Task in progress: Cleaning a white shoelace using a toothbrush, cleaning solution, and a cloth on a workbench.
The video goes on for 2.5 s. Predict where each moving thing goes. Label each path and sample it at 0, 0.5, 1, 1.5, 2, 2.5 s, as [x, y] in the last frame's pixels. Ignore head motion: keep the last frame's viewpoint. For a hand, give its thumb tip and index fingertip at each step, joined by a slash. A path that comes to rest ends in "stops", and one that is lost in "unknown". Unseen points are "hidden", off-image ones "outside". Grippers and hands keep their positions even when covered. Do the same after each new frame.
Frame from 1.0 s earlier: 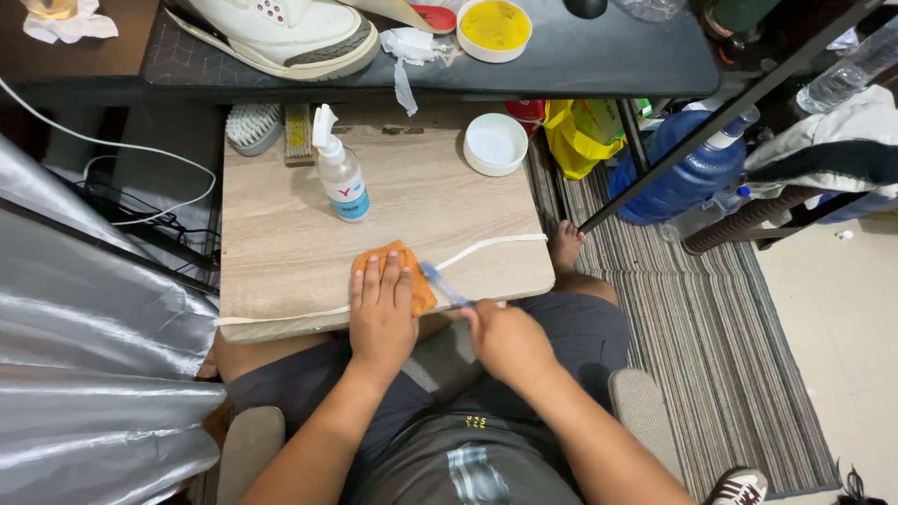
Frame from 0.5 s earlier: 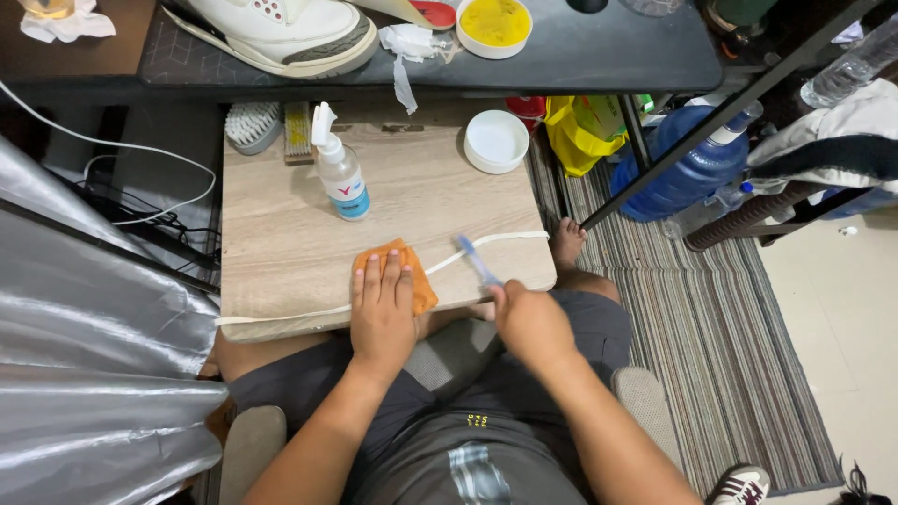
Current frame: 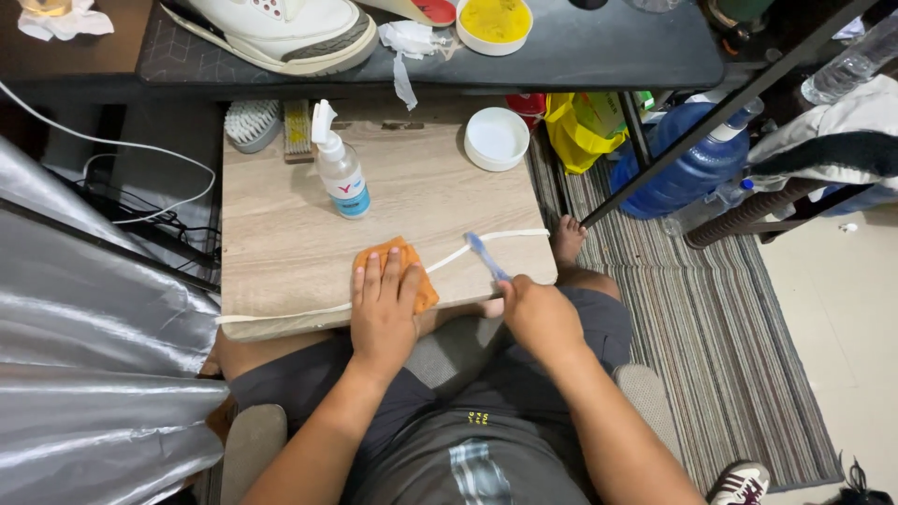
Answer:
blue toothbrush: [488, 261] [464, 276] [452, 288] [461, 277] [494, 256] [475, 267]
left hand: [416, 292]/[415, 264] [445, 311]/[423, 278] [443, 312]/[411, 280] [444, 310]/[411, 277] [427, 302]/[411, 265] [422, 300]/[410, 266]
right hand: [504, 287]/[518, 299] [483, 299]/[499, 313] [471, 309]/[485, 323] [478, 302]/[496, 316] [509, 280]/[523, 294] [494, 293]/[510, 305]

